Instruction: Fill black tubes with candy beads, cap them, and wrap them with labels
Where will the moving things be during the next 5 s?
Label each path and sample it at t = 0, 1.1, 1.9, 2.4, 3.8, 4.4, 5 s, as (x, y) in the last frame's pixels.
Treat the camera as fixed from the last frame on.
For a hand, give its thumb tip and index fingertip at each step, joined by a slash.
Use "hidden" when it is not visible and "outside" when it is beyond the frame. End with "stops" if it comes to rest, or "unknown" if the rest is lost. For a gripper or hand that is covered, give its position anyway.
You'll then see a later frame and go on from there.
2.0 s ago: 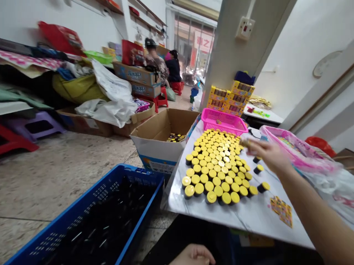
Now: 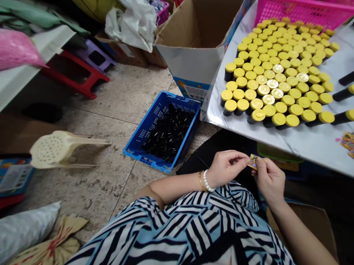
black tube with yellow cap: (345, 117) (345, 117) (345, 117) (345, 117) hidden (253, 166) (263, 176)
yellow printed label sleeve: (253, 162) (245, 160) (239, 157) (245, 164) (250, 154) (248, 166) (280, 233)
left hand: (250, 159)/(250, 160) (245, 159)/(244, 157) (239, 158)/(237, 156) (243, 161)/(238, 163) (247, 150)/(246, 152) (258, 181)/(256, 162) outside/(311, 229)
right hand: (256, 159)/(253, 168) (242, 161)/(242, 165) (240, 159)/(241, 163) (347, 123)/outside unknown

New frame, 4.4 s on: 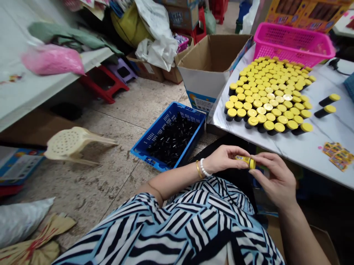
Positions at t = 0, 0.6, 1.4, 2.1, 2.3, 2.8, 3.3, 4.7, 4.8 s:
black tube with yellow cap: (248, 162) (253, 162) (243, 148) (288, 67) (303, 41) hidden hidden hidden hidden
yellow printed label sleeve: (243, 160) (258, 184) (238, 161) hidden hidden hidden hidden hidden hidden
left hand: (249, 168)/(250, 158) (277, 226)/(276, 180) (239, 150)/(239, 160) (234, 161)/(235, 165) (238, 166)/(237, 170) (255, 174)/(250, 175) (256, 171)/(250, 171) (231, 152)/(227, 154) (230, 150)/(226, 150)
right hand: (253, 170)/(254, 159) (264, 200)/(275, 189) (240, 166)/(241, 151) outside (353, 130)/outside (348, 151)/(346, 150) outside/(350, 155) (240, 152)/(240, 149) (235, 154)/(234, 151)

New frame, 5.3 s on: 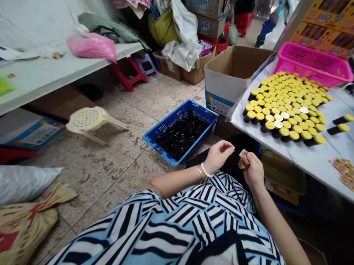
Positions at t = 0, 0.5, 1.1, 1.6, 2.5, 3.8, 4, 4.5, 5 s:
black tube with yellow cap: (293, 136) (293, 136) (293, 136) (292, 143) (273, 152) (267, 157) (269, 156) (261, 156) (259, 158)
yellow printed label sleeve: (244, 156) (242, 156) (237, 158) (254, 150) (258, 150) (255, 152) (256, 153) (249, 152) (253, 156)
left hand: (236, 149)/(233, 149) (239, 156)/(238, 158) (239, 155)/(237, 157) (252, 148)/(254, 147) (257, 147)/(259, 147) (253, 148)/(255, 150) (251, 148)/(253, 149) (258, 163)/(258, 152) (262, 160)/(257, 151)
right hand: (247, 153)/(244, 159) (245, 156)/(242, 163) (259, 153)/(261, 151) (285, 145)/(300, 139) (269, 156)/(279, 150) (263, 159)/(272, 156) (265, 160)/(274, 155) (264, 164)/(269, 152) (258, 164)/(260, 153)

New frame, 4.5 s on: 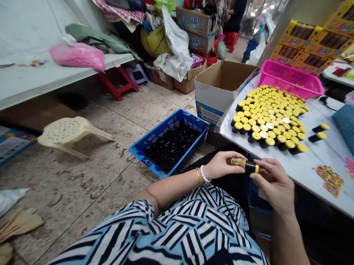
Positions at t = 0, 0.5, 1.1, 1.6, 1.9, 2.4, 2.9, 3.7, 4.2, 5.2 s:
black tube with yellow cap: (249, 167) (248, 168) (244, 166) (236, 167) (234, 168) (245, 171) hidden hidden hidden hidden
yellow printed label sleeve: (238, 163) (243, 166) (242, 164) (234, 166) (233, 167) (242, 169) hidden hidden hidden hidden
yellow printed label sleeve: hidden hidden hidden hidden hidden hidden hidden (332, 186) (320, 172) (289, 171)
left hand: (247, 174)/(248, 162) (251, 171)/(247, 161) (250, 171)/(249, 162) (241, 174)/(244, 164) (236, 159)/(234, 163) (248, 157)/(242, 164) (250, 157)/(246, 165) (253, 166)/(250, 171) (307, 175)/(295, 177) (289, 163)/(285, 166)
right hand: (253, 174)/(257, 162) (248, 174)/(250, 163) (246, 175)/(250, 167) (240, 168)/(239, 165) (240, 170)/(240, 160) (250, 172)/(249, 168) unknown

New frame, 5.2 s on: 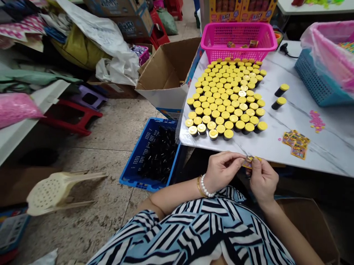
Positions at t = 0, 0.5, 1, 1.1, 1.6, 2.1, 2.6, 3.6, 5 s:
black tube with yellow cap: (261, 127) (261, 127) (260, 127) (262, 127) (260, 155) (258, 154) (252, 155) (235, 161) (292, 73)
yellow printed label sleeve: (250, 162) (244, 156) (243, 162) (243, 161) (242, 152) (242, 152) (245, 153) (232, 159) (289, 70)
left hand: (244, 159)/(245, 159) (245, 162)/(241, 157) (242, 158)/(239, 159) (241, 156)/(238, 158) (240, 149)/(235, 151) (239, 151)/(235, 152) (239, 154)/(236, 151) (238, 163)/(239, 153) (240, 156)/(247, 162)
right hand: (253, 161)/(249, 169) (243, 161)/(242, 168) (255, 132)/(262, 125) (258, 130)/(265, 127) (263, 157)/(262, 147) (258, 154)/(262, 152) (252, 162)/(258, 150) (241, 163)/(241, 157) (289, 74)/(295, 69)

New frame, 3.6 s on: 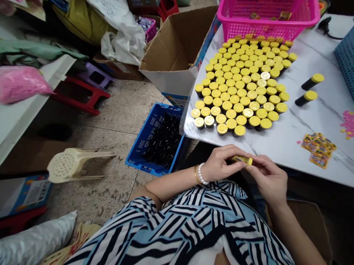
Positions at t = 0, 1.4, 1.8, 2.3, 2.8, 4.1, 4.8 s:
black tube with yellow cap: (243, 160) (340, 53) hidden hidden hidden hidden hidden
yellow printed label sleeve: (241, 159) (337, 54) hidden hidden hidden hidden hidden
yellow printed label sleeve: hidden hidden hidden hidden hidden (250, 157) (238, 153)
yellow printed label sleeve: hidden hidden hidden hidden (321, 123) (310, 121) (310, 121)
left hand: (248, 165)/(250, 153) (250, 158)/(256, 163) (245, 160)/(247, 166) (262, 175)/(257, 177) (260, 167)/(255, 167) (238, 155)/(237, 157) (237, 157)/(235, 155)
right hand: (249, 165)/(251, 157) (336, 58)/(346, 53) outside (316, 143)/(318, 144) (327, 129)/(326, 127) (252, 155)/(246, 161) (237, 158)/(236, 162)

